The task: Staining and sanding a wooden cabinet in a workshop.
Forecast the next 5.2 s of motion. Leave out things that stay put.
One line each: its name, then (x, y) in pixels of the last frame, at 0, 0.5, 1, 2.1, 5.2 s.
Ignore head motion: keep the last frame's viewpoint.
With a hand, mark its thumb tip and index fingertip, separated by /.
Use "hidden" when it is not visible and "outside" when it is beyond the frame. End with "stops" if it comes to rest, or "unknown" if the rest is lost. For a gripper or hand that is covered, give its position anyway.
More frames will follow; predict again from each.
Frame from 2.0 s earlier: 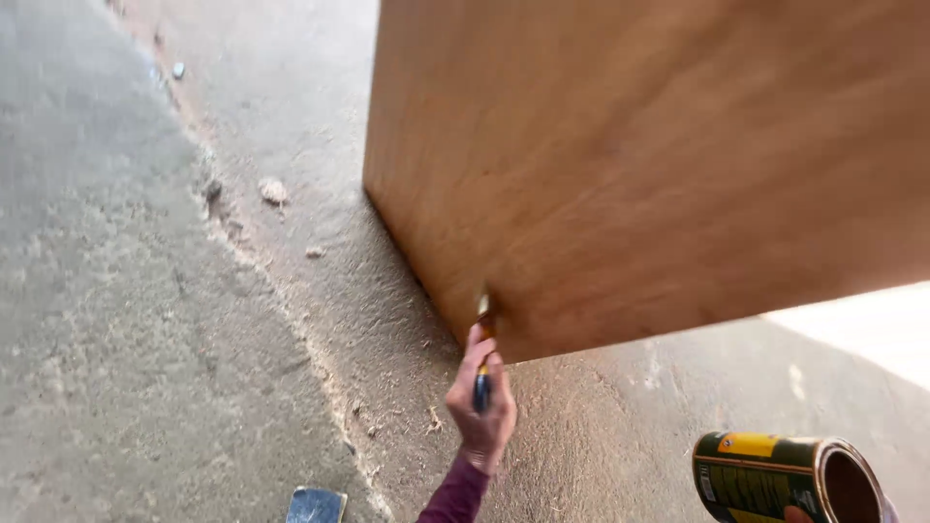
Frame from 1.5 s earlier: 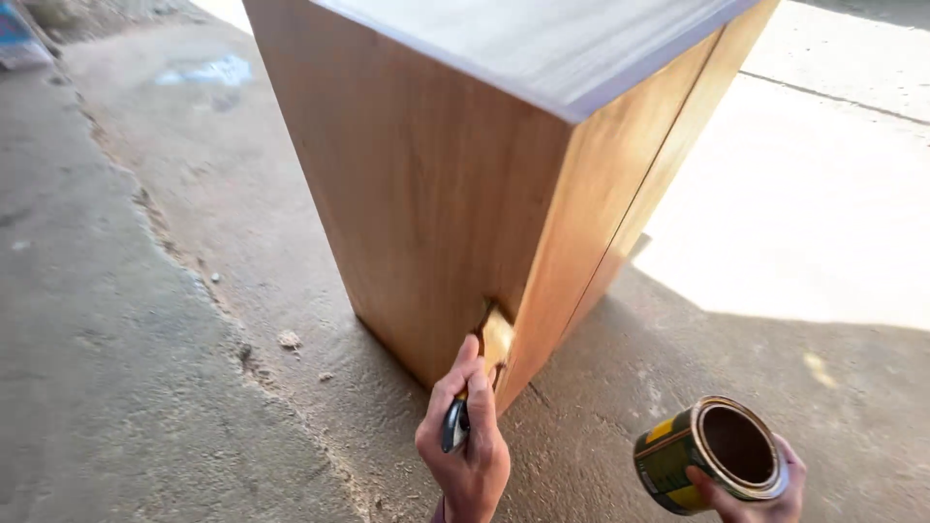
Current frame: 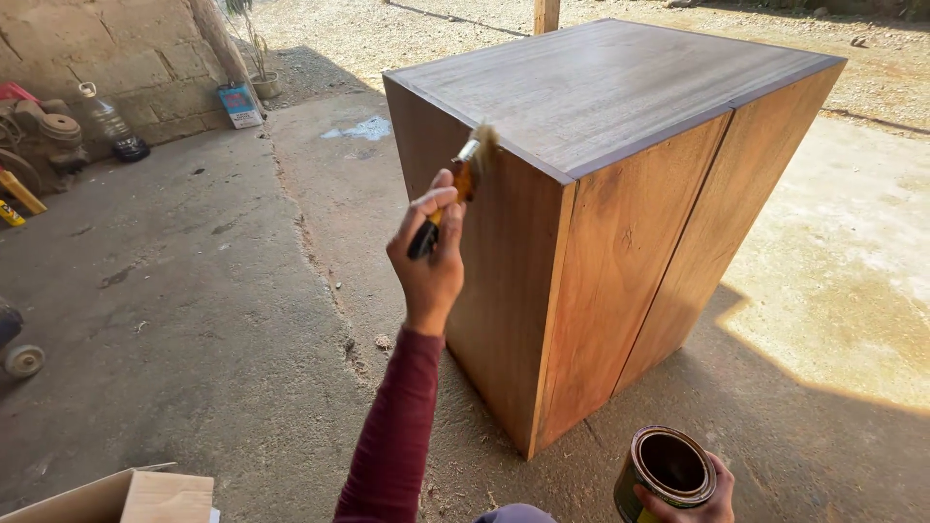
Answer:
paintbrush with black and yellow handle: (455, 189) (408, 106) (435, 232) hidden hidden
green and yellow can of wood stain: (666, 477) (621, 457) (574, 437) outside hidden
left hand: (450, 206)/(451, 192) (418, 105)/(414, 93) (429, 232)/(428, 218) outside/(508, 494) unknown

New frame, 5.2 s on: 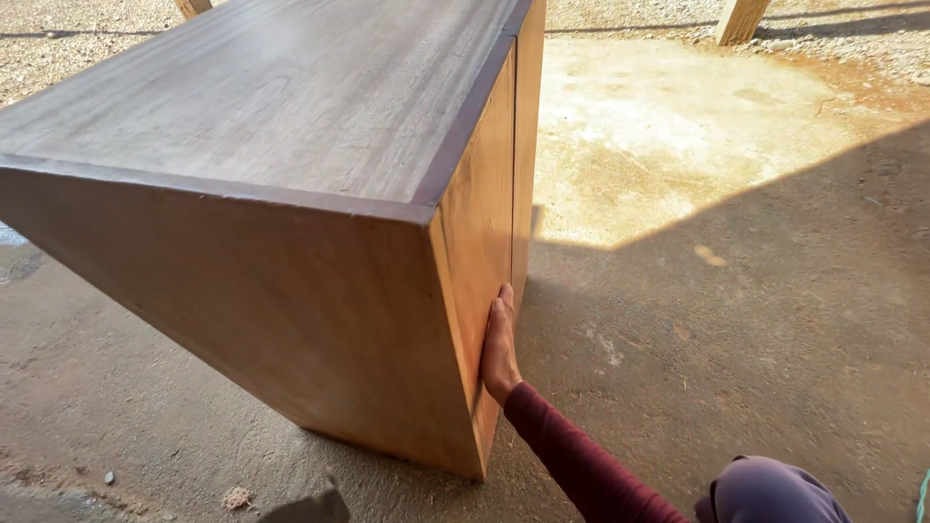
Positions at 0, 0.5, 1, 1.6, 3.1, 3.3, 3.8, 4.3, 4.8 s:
sheet of sandpaper with yellow backing: hidden hidden (459, 232) (461, 65) outside outside outside outside outside
right hand: (497, 284)/(508, 251) (490, 234)/(439, 197) (565, 10)/(551, 1) outside/(532, 24) outside/(474, 34) outside/(399, 29) (448, 113)/(440, 147) outside/(325, 20) (295, 44)/(325, 86)

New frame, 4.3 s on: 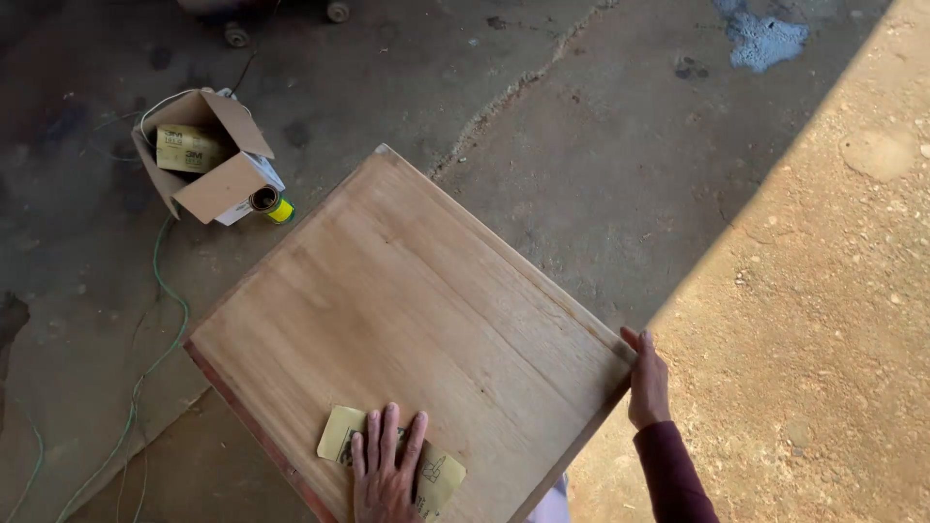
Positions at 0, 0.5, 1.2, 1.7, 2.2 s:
sheet of sandpaper with yellow backing: (391, 458) (383, 457) (619, 331) (678, 279) (717, 260)
left hand: (443, 471)/(413, 414) (440, 464)/(427, 425) (609, 313)/(569, 316) (673, 256)/(655, 259) (730, 264)/(688, 285)
right hand: (652, 339)/(636, 331) (570, 295)/(563, 316) (584, 280)/(572, 312) (664, 174)/(644, 216) (693, 229)/(695, 237)

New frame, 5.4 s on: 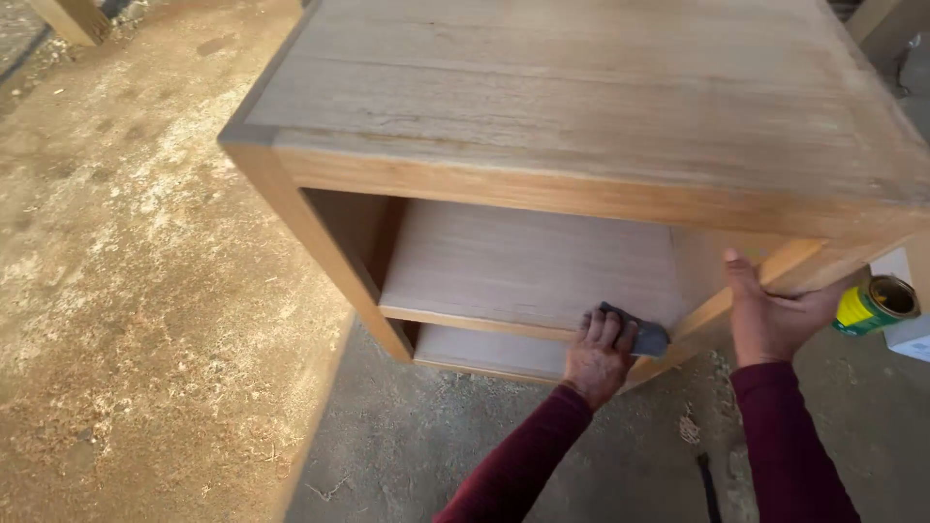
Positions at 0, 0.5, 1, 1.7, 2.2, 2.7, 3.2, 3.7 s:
sheet of sandpaper with yellow backing: (635, 331) (360, 255) (381, 225) (371, 118) (369, 99) (404, 39) (369, 104) (385, 133)
left hand: (616, 344)/(617, 313) (376, 285)/(350, 244) (399, 227)/(370, 200) (378, 164)/(349, 125) (384, 140)/(345, 101) (419, 101)/(387, 53) (389, 152)/(361, 107) (409, 167)/(373, 139)
right hand: (716, 276)/(811, 245) (819, 244)/(909, 233) (724, 300)/(825, 297) (580, 316)/(597, 250) (580, 283)/(595, 237) (594, 309)/(596, 239) (600, 311)/(596, 243) (590, 299)/(584, 238)

